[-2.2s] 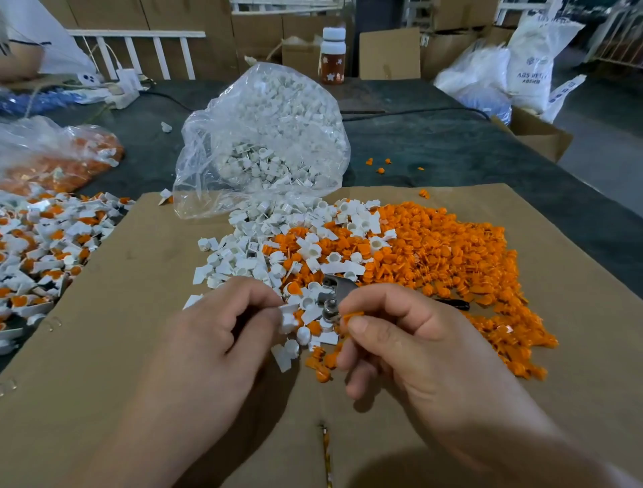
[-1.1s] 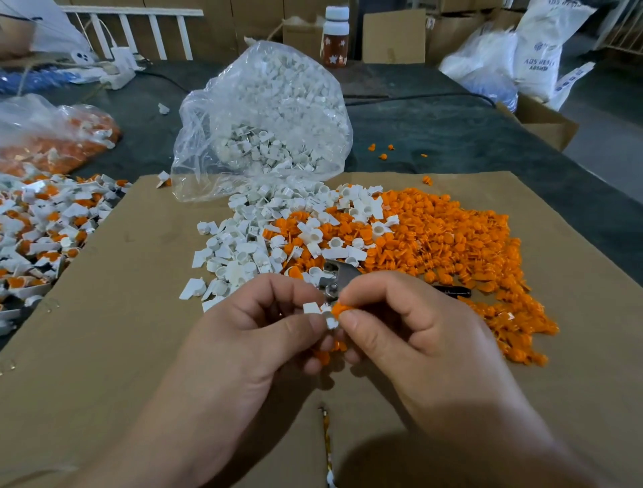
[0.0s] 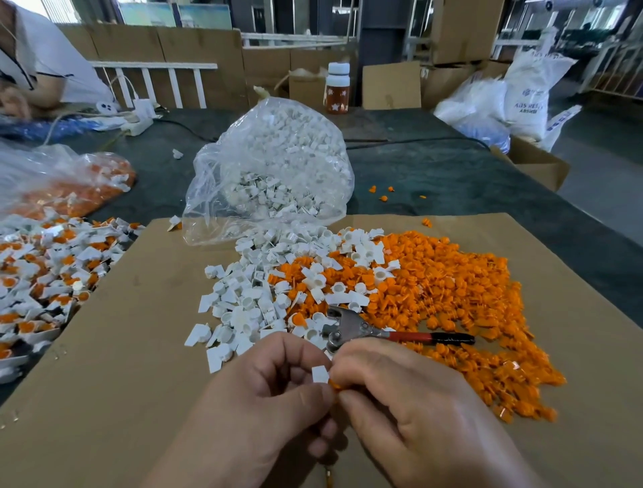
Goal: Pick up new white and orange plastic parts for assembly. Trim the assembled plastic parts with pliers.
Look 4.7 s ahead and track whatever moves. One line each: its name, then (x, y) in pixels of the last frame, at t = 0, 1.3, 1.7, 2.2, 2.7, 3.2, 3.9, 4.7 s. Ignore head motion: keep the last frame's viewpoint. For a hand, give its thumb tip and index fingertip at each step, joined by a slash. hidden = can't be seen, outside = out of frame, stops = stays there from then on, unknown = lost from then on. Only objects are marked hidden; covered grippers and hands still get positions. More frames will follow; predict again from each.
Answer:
red-handled metal pliers: (351, 328) (351, 328) (351, 328) (351, 328) (351, 328) (355, 332) (334, 330) (335, 337)
white plastic part: (321, 374) (327, 384) (328, 382) (332, 377) (310, 355) (288, 339) (271, 323) (281, 325)
orange plastic part: (337, 384) (343, 399) (344, 399) (347, 392) (323, 361) (299, 339) (283, 321) (294, 328)
left hand: (342, 409)/(333, 383) (344, 412)/(342, 370) (340, 409)/(345, 384) (354, 410)/(348, 387) (322, 386)/(318, 369) (296, 362)/(293, 346) (285, 345)/(281, 335) (312, 347)/(291, 341)
right hand: (337, 392)/(327, 379) (344, 390)/(332, 376) (348, 387)/(339, 377) (348, 378)/(331, 357) (373, 355)/(363, 318) (388, 391)/(384, 316) (389, 385)/(370, 338) (393, 390)/(364, 340)

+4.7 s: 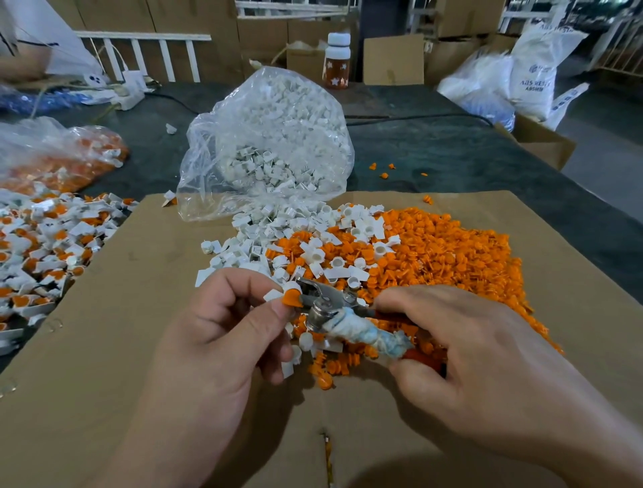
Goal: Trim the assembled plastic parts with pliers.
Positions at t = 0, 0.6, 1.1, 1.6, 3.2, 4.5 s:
red-handled metal pliers: (335, 307) (346, 320) (341, 316) (358, 301) (364, 293) (364, 293)
white plastic part: (279, 295) (296, 306) (283, 299) (309, 335) (336, 345) hidden
orange plastic part: (292, 298) (309, 311) (295, 304) (320, 336) (341, 352) hidden
left hand: (312, 317)/(289, 310) (294, 319)/(300, 323) (282, 308)/(283, 312) (308, 340)/(312, 345) (340, 365)/(332, 363) (171, 248)/(175, 249)
right hand: (393, 359)/(364, 311) (377, 360)/(383, 344) (378, 363)/(379, 343) (373, 344)/(383, 288) (342, 360)/(346, 364) (332, 382)/(350, 348)

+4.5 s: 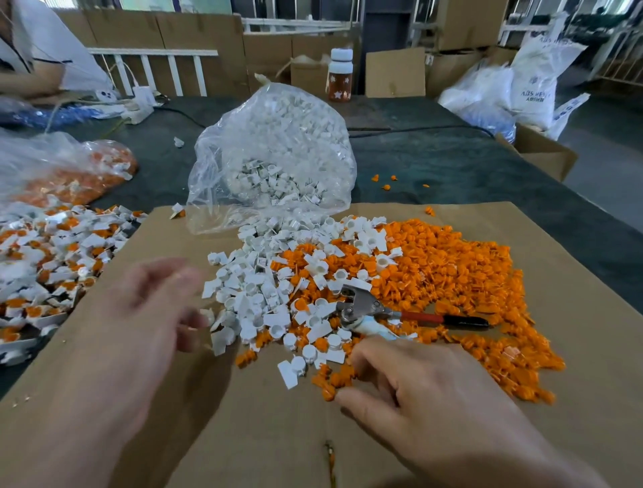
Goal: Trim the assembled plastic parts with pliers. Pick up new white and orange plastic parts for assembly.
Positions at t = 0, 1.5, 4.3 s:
white plastic part: hidden (327, 340) (329, 358)
orange plastic part: hidden (359, 333) (342, 369)
left hand: (180, 261)/(183, 262) (322, 394)/(316, 340) (337, 394)/(344, 347)
right hand: (335, 394)/(353, 360) (368, 335)/(351, 330) (344, 378)/(341, 374)

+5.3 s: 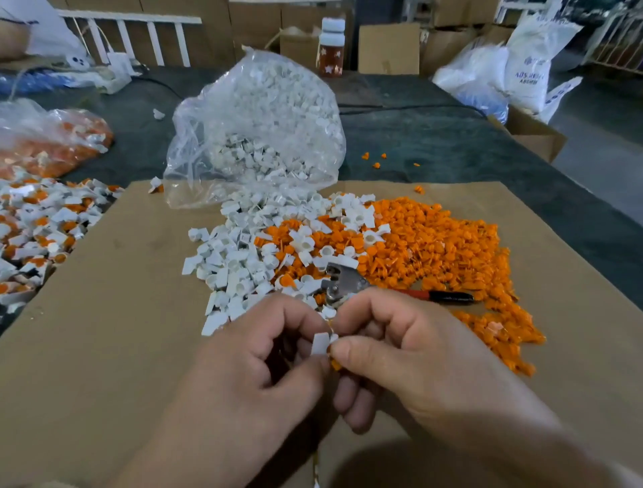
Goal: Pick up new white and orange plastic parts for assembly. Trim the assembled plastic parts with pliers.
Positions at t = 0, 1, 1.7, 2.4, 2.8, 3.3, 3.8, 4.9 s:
red-handled metal pliers: (348, 283) (348, 283) (348, 283) (353, 286) (366, 264) (331, 296) (327, 305) (332, 317)
white plastic part: (323, 343) (320, 337) (319, 343) (272, 297) (270, 294) (269, 289) (275, 294) (279, 295)
orange plastic part: (334, 357) (332, 355) (332, 359) (282, 301) (281, 298) (282, 294) (288, 301) (291, 306)
left hand: (332, 374)/(331, 333) (333, 370)/(319, 342) (332, 368)/(327, 330) (282, 331)/(279, 301) (291, 340)/(279, 301) (280, 320)/(277, 298) (293, 328)/(285, 306) (278, 312)/(282, 298)
right hand: (332, 343)/(328, 340) (332, 344)/(316, 326) (330, 344)/(316, 333) (373, 342)/(369, 269) (397, 298)/(391, 281) (371, 349)/(356, 298) (365, 350)/(351, 299) (354, 348)/(381, 353)

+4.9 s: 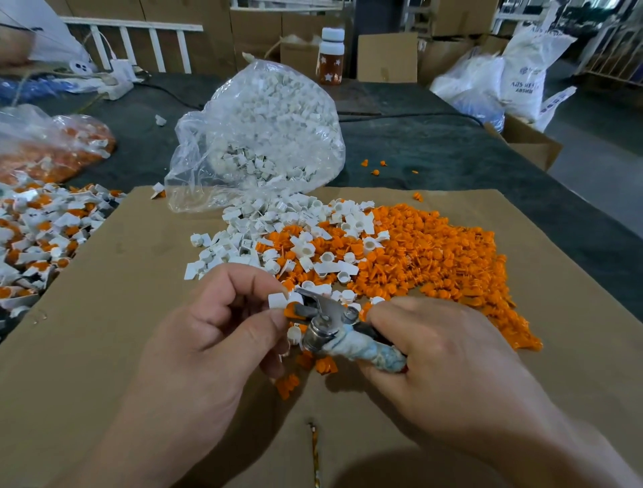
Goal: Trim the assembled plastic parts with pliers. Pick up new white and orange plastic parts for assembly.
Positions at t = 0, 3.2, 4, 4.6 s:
red-handled metal pliers: (333, 322) (326, 295) stops
white plastic part: hidden (274, 352) (281, 344) (306, 324)
orange plastic part: hidden (288, 387) (281, 425) (333, 321)
left hand: (281, 317)/(284, 303) (199, 243)/(212, 259) (291, 355)/(290, 345) (292, 337)/(305, 315)
right hand: (354, 353)/(380, 358) (313, 374)/(306, 368) (284, 418)/(266, 417) (342, 323)/(320, 314)

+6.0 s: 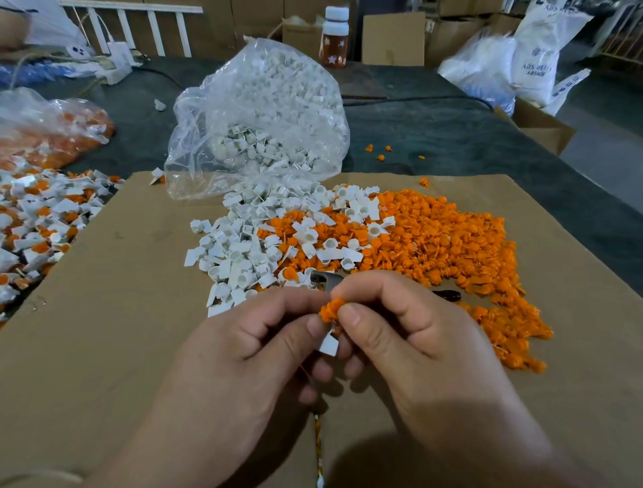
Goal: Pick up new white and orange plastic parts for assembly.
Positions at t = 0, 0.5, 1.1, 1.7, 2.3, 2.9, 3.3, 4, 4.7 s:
red-handled metal pliers: (330, 281) (330, 281) (330, 281) (330, 281) (330, 281) (330, 281) (330, 281) (330, 281) (338, 293)
white plastic part: (330, 342) (324, 330) (328, 324) (315, 333) (311, 323) (310, 316) (321, 321) (321, 328) (281, 290)
orange plastic part: (332, 309) (346, 298) (339, 305) (329, 332) (332, 328) (326, 321) (335, 333) (335, 342) (294, 295)
left hand: (325, 326)/(333, 299) (313, 324)/(318, 305) (324, 346)/(319, 306) (334, 352)/(335, 317) (324, 350)/(317, 306) (334, 355)/(314, 310) (342, 356)/(321, 308) (333, 355)/(323, 321) (303, 328)/(289, 307)
right hand: (348, 315)/(331, 303) (350, 303)/(331, 304) (353, 306)/(340, 304) (335, 344)/(330, 334) (323, 346)/(323, 329) (327, 334)/(323, 317) (340, 332)/(331, 312) (339, 334)/(324, 308) (366, 333)/(364, 266)

